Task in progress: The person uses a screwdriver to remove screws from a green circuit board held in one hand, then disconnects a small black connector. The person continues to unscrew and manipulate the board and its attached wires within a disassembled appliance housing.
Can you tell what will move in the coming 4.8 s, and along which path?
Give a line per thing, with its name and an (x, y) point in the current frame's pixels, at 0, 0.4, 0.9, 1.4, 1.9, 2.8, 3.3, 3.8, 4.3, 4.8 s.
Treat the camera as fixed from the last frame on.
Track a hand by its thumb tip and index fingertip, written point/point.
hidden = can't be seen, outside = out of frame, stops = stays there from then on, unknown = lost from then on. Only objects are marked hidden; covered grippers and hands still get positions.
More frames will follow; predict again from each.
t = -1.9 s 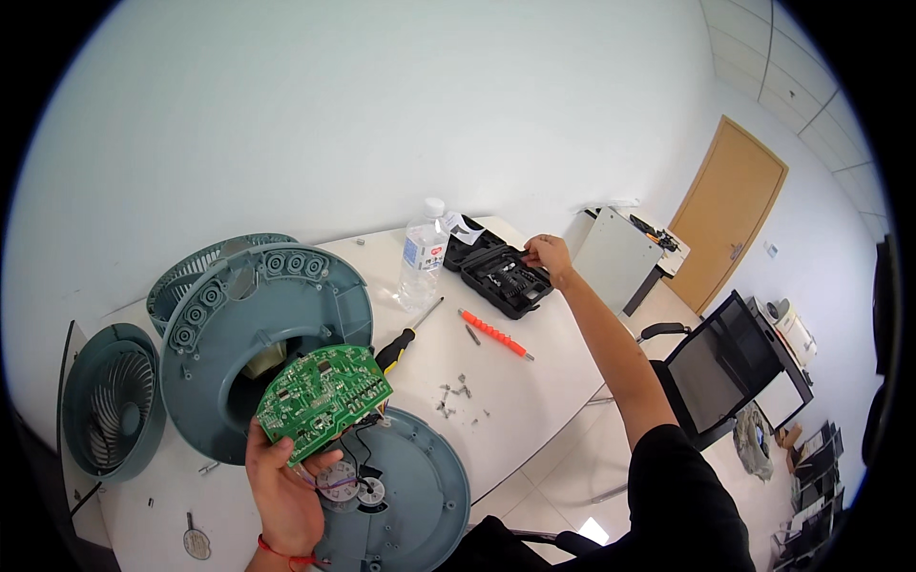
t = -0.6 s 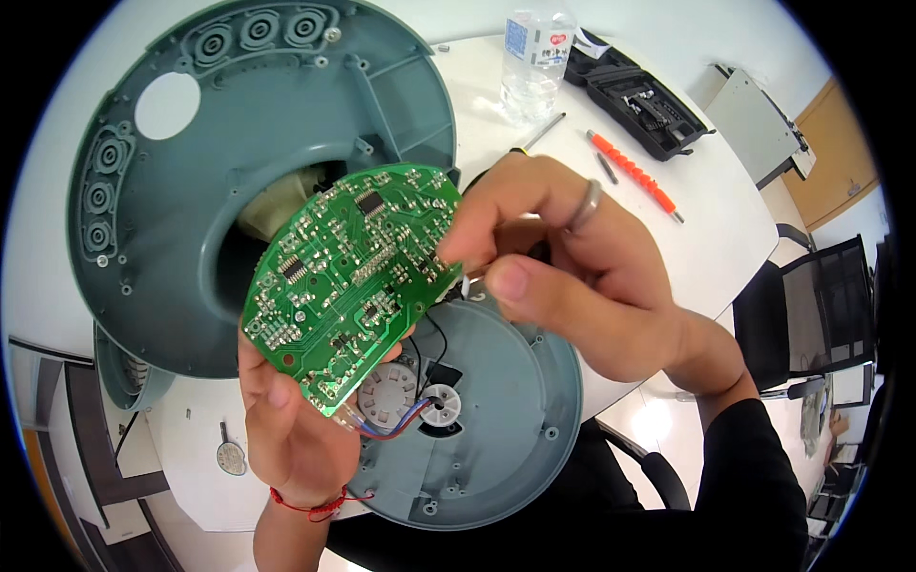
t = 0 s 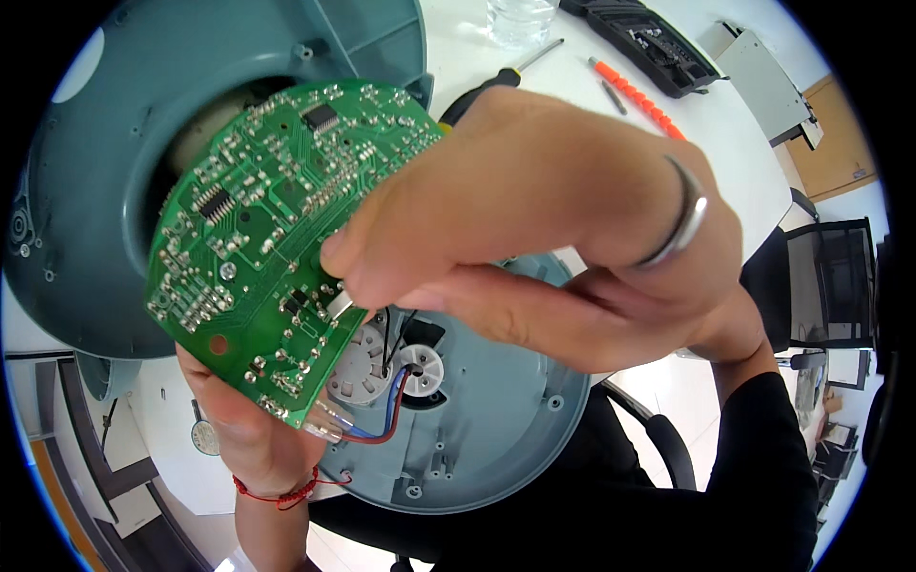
green and tan circuit board: (286, 229) (284, 239) (299, 246) (318, 242) (305, 227) (305, 225) (299, 222) (311, 220) (308, 214) (307, 210)
coiled black USB cable: (351, 297) (386, 296) (427, 294) hidden hidden hidden hidden hidden hidden (546, 138)
left hand: (161, 421)/(207, 255) (164, 417)/(197, 278) (178, 417)/(205, 278) (226, 415)/(221, 255) (236, 389)/(217, 255) (203, 366)/(199, 240) (183, 363)/(201, 242) (228, 357)/(235, 264) (223, 347)/(228, 257) (171, 315)/(229, 208)
right hand: (466, 267)/(414, 260) (436, 297)/(405, 270) (414, 302)/(424, 286) (396, 317)/(396, 306) (405, 349)/(380, 318) (412, 334)/(452, 323) (383, 335)/(401, 305) (378, 335)/(408, 318) (376, 320)/(315, 283) (565, 161)/outside

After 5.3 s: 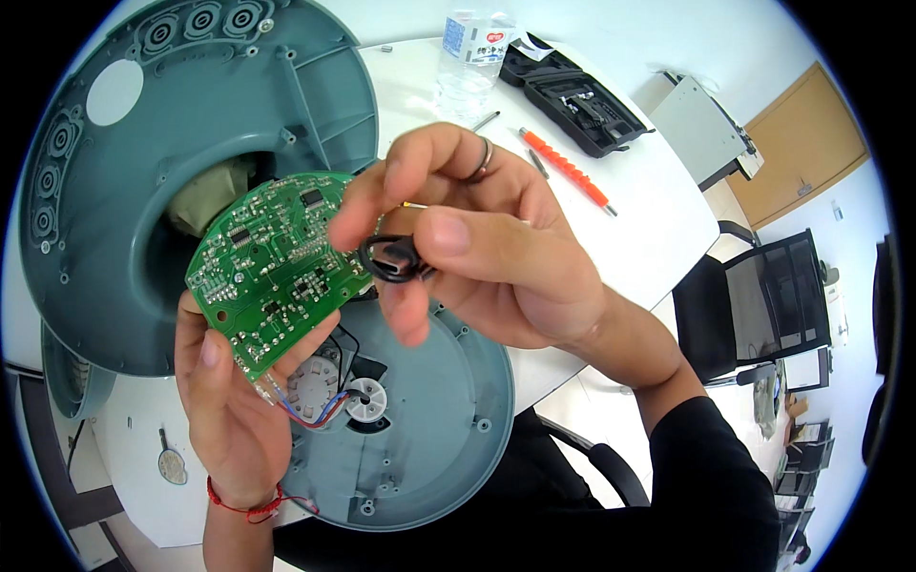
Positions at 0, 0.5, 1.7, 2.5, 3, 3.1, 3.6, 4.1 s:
green and tan circuit board: (282, 263) (281, 268) (295, 273) (298, 271) stops
coiled black USB cable: (398, 255) (404, 261) (409, 309) (402, 328) (398, 340) (394, 343) (388, 347) (333, 336)
left hand: (196, 325)/(234, 266) (200, 334)/(240, 280) (238, 350)/(234, 276) (212, 356)/(240, 292) (209, 339)/(240, 288) (211, 339)/(240, 290) (211, 339)/(241, 298) (215, 336)/(237, 299)
right hand: (437, 215)/(364, 160) (389, 305)/(344, 258) (386, 318)/(343, 311) (374, 337)/(324, 341) (365, 340)/(331, 341) (369, 339)/(337, 339) (370, 345)/(347, 342) (363, 351)/(349, 351)

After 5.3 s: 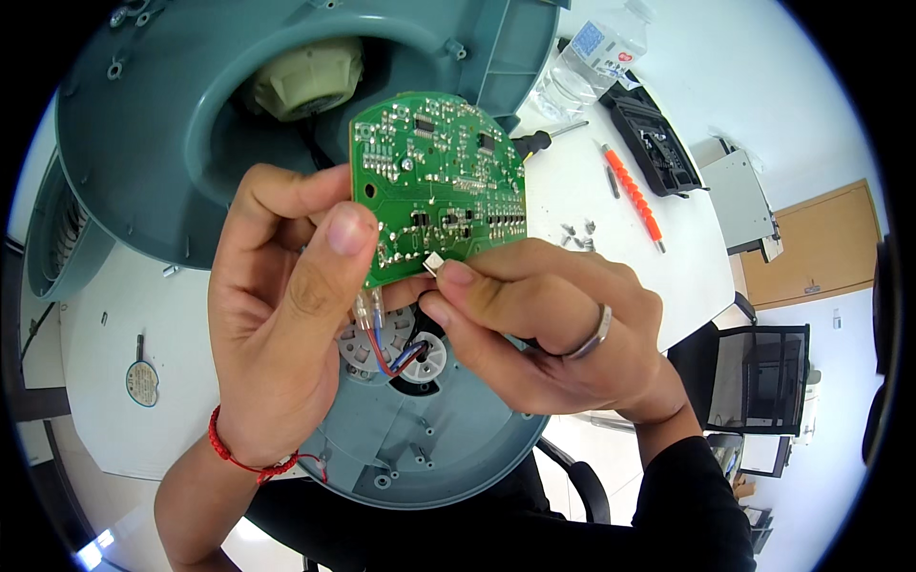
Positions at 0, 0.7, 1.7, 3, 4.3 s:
coiled black USB cable: (444, 269) (487, 274) (535, 285) (550, 285) (523, 287)
left hand: (310, 220)/(353, 187) (315, 230)/(347, 184) (350, 250)/(371, 193) (414, 281)/(380, 264) (360, 242)/(352, 250)
right hand: (452, 286)/(476, 294) (486, 288)/(473, 251) (498, 281)/(491, 255) (513, 290)/(505, 261) (487, 283)/(478, 266)

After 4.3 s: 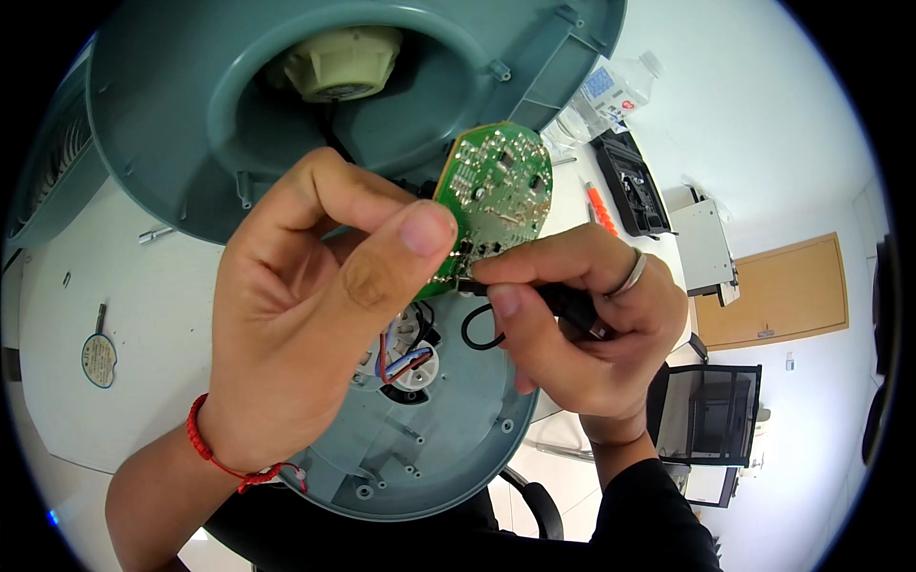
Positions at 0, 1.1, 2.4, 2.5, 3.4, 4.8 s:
green and tan circuit board: (490, 200) (458, 170) (468, 186) (471, 191) (489, 206) (432, 200)
coiled black USB cable: (537, 300) (480, 402) (489, 271) (489, 280) (512, 293) hidden
left hand: (405, 231)/(388, 239) (374, 171)/(354, 197) (366, 199)/(330, 234) (386, 220)/(343, 244) (391, 273)/(363, 275) (297, 166)/(349, 133)
right hand: (500, 293)/(497, 276) (466, 397)/(459, 393) (519, 284)/(517, 263) (526, 286)/(519, 269) (496, 305)/(515, 256) (552, 181)/(540, 155)

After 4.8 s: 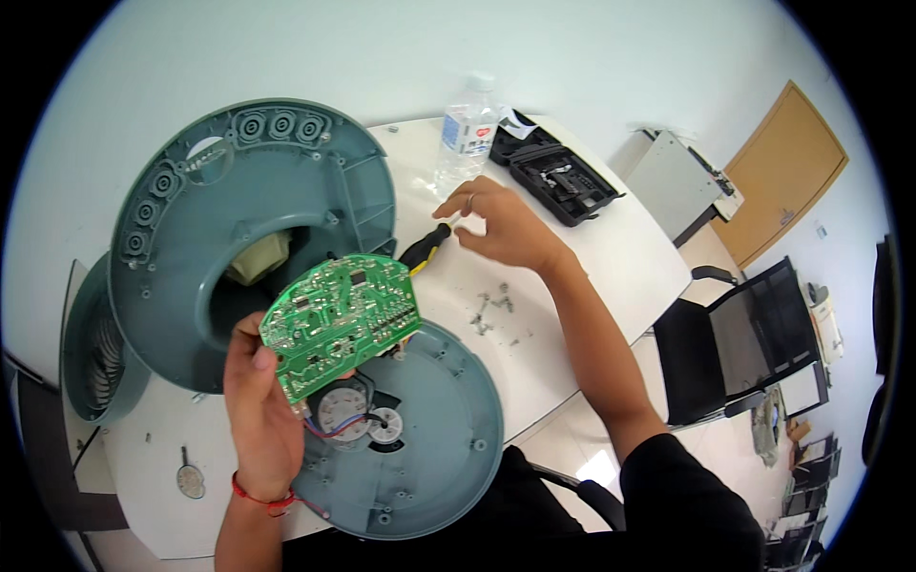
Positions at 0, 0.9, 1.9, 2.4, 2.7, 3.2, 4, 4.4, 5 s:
green and tan circuit board: (341, 322) (347, 345) (336, 365) (347, 360) (340, 364) (360, 375) (446, 431) (449, 427) (451, 422)
black and yellow screwdriver: (434, 240) (579, 162) (541, 230) (510, 248) (513, 247) (528, 231) (499, 246) (500, 249) (480, 259)
left hand: (252, 348)/(280, 302) (259, 368)/(283, 326) (214, 378)/(273, 343) (230, 372)/(291, 336) (265, 374)/(322, 342) (301, 424)/(362, 362) (454, 515)/(463, 462) (452, 519)/(445, 460) (445, 510)/(430, 459)
right hand: (462, 231)/(442, 216) (606, 154)/(572, 107) (556, 162)/(556, 197) (559, 181)/(552, 223) (559, 184)/(557, 224) (564, 165)/(528, 211) (465, 229)/(481, 269) (453, 232)/(473, 277) (434, 251)/(456, 288)

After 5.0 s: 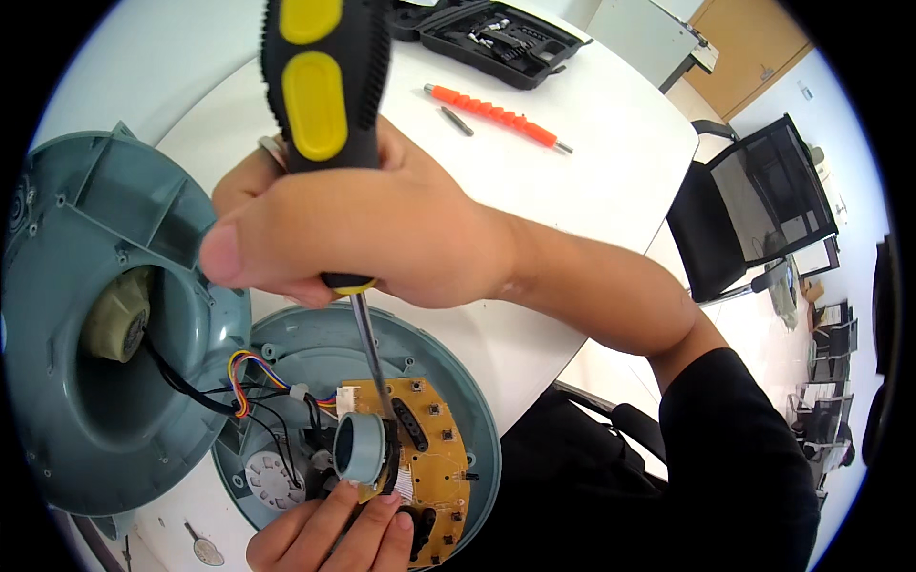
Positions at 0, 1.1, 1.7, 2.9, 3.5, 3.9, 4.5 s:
black and yellow screwdriver: (341, 214) (347, 187) (349, 197) (329, 222) (338, 225) (333, 226) (312, 245)
right hand: (215, 265)/(310, 296) (252, 226)/(320, 260) (262, 250)/(334, 277) (258, 305)/(311, 306) (261, 280)/(330, 319) (255, 281)/(327, 314) (253, 309)/(322, 323)

